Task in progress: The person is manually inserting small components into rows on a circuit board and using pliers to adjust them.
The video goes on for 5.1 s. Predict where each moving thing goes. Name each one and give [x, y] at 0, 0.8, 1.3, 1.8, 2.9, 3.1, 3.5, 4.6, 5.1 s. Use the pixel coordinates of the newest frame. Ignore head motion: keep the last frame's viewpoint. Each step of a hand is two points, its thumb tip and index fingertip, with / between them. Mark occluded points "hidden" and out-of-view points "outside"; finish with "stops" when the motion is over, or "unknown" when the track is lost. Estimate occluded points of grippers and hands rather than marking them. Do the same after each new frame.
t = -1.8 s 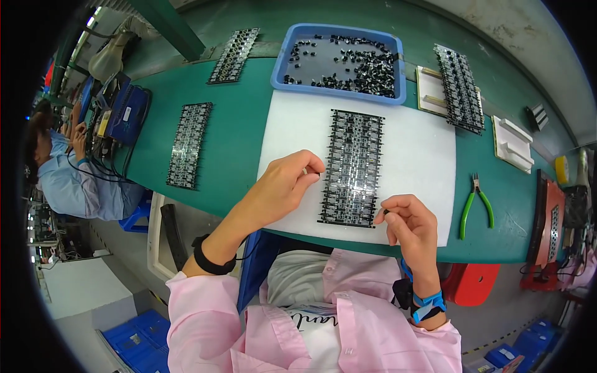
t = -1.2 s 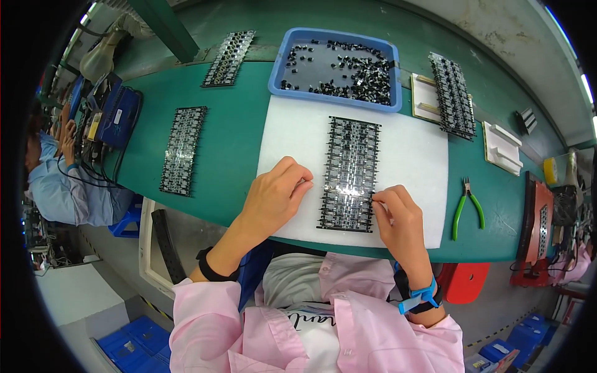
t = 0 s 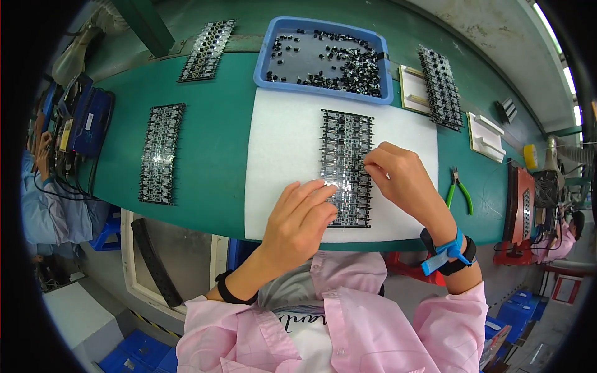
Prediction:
small black capacitor: [364, 163] [362, 155] [358, 140] [356, 140] [355, 139] [352, 139] hidden hidden hidden
small black capacitor: hidden hidden hidden hidden hidden hidden [304, 181] [333, 148] [331, 146]
small black capacitor: hidden hidden hidden hidden hidden hidden hidden [395, 145] [389, 158]
right hand: [373, 167]/[372, 164] [370, 156]/[369, 153] [366, 141]/[365, 137] [365, 141]/[364, 137] [363, 141]/[362, 138] [363, 141]/[363, 140] [334, 71]/[343, 66] [408, 145]/[399, 138] [404, 160]/[395, 161]

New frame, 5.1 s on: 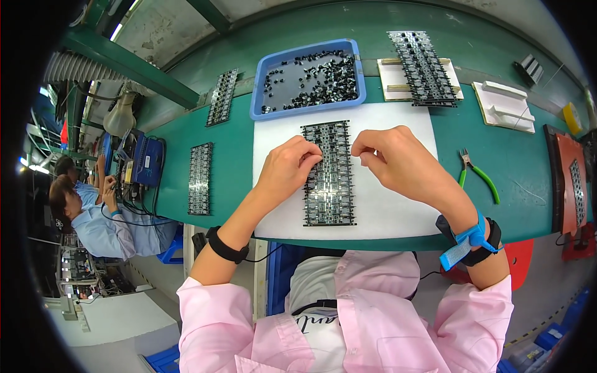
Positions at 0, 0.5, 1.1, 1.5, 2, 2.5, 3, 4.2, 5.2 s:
small black capacitor: [354, 155] [352, 162] [349, 169] [345, 155] [354, 152] [348, 153] [336, 171] [346, 153] [346, 156]
small black capacitor: hidden hidden hidden hidden hidden hidden hidden [291, 212] [288, 189]
left hand: [318, 158]/[318, 154] [317, 159]/[317, 156] [316, 159]/[318, 156] [298, 100]/[298, 95] [321, 94]/[318, 91] [314, 96]/[316, 92] [313, 97]/[317, 95] [290, 217]/[296, 210] [287, 193]/[287, 188]

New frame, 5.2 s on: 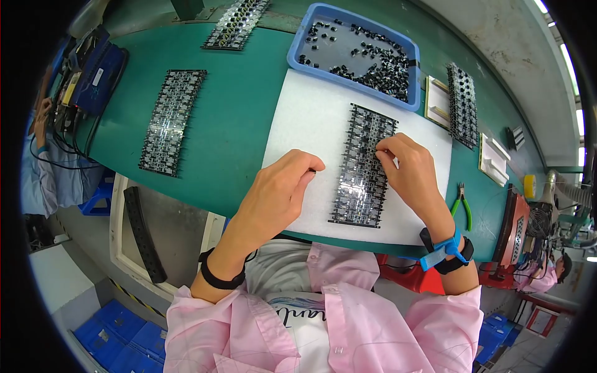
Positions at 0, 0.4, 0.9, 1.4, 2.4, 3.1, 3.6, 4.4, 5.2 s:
small black capacitor: [315, 171] [325, 171] [310, 161] [348, 155] [347, 155] [348, 154] [353, 155] hidden hidden
small black capacitor: hidden hidden hidden [373, 48] [428, 92] [434, 109] [408, 131] [375, 159] [376, 160]
left hand: [311, 175]/[317, 169] [319, 172]/[323, 168] [303, 163]/[304, 160] [343, 155]/[343, 151] [342, 155]/[343, 152] [343, 154]/[345, 150] [346, 160]/[351, 153] [360, 63]/[361, 57] [385, 53]/[387, 49]
right hand: [383, 153]/[383, 148] [386, 151]/[386, 148] [372, 72]/[375, 68] [384, 58]/[378, 56] [439, 96]/[428, 91] [445, 113]/[435, 106] [437, 131]/[432, 126] [380, 163]/[379, 157] [381, 163]/[381, 160]

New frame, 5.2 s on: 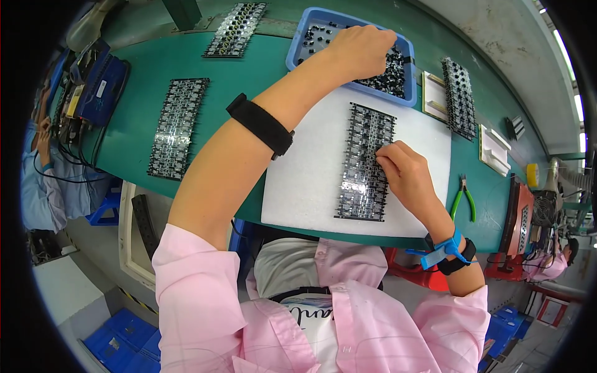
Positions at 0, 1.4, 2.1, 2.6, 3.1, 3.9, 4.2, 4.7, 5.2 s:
small black capacitor: hidden [350, 162] [356, 162] [354, 160] [351, 161] [349, 165] [348, 165] [344, 164] [372, 203]
left hand: [379, 52]/[381, 48] [345, 167]/[351, 158] [351, 167]/[355, 163] [349, 161]/[353, 155] [346, 164]/[349, 159] [345, 165]/[347, 162] [343, 166]/[348, 161] [340, 166]/[345, 160] [365, 202]/[374, 197]
right hand: [382, 159]/[382, 155] [372, 56]/[367, 55] [419, 225]/[416, 222] [377, 212]/[376, 207] [377, 213]/[377, 206] [381, 212]/[380, 207] [380, 212]/[381, 207] [380, 213]/[381, 208] [377, 211]/[375, 206]

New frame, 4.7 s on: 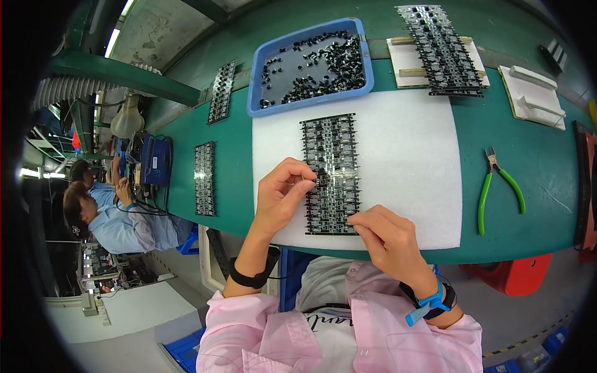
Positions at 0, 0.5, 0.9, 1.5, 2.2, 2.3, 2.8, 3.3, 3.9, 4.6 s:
green-handled pliers: [495, 175] [495, 175] [495, 175] [495, 175] [495, 175] [491, 174] [393, 253] [351, 260] stops
small black capacitor: [315, 181] [347, 215] [351, 224] [346, 220] [331, 215] [332, 219] [328, 217] [330, 221] stops
left hand: [314, 183]/[314, 178] [341, 215]/[342, 209] [344, 225]/[346, 219] [342, 223]/[342, 217] [326, 217]/[326, 213] [328, 219]/[329, 216] [323, 217]/[323, 211] [325, 220]/[322, 215] unknown
right hand: [360, 225]/[354, 220] [357, 223]/[354, 217] [356, 229]/[352, 228] [371, 213]/[369, 209] [491, 202]/[515, 179] [489, 200]/[512, 176] [393, 273]/[397, 237] [359, 282]/[346, 254] stops

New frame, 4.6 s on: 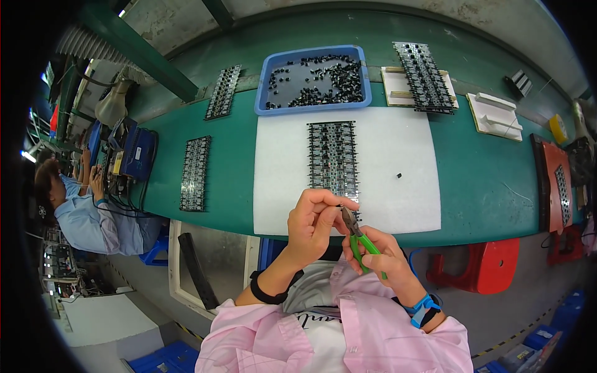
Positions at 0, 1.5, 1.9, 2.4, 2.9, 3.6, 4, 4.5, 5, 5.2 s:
green-handled pliers: [358, 239] [470, 173] stops
small black capacitor: [339, 207] [324, 195] [322, 186] [324, 175] stops
left hand: [334, 207]/[333, 200] [321, 195]/[322, 192] [316, 188]/[319, 184] [318, 177]/[321, 173] stops
right hand: [366, 262]/[347, 245] [469, 184]/[480, 168] [423, 190]/[428, 179] [406, 184]/[407, 178] [414, 183]/[415, 179] [416, 181]/[413, 175] stops

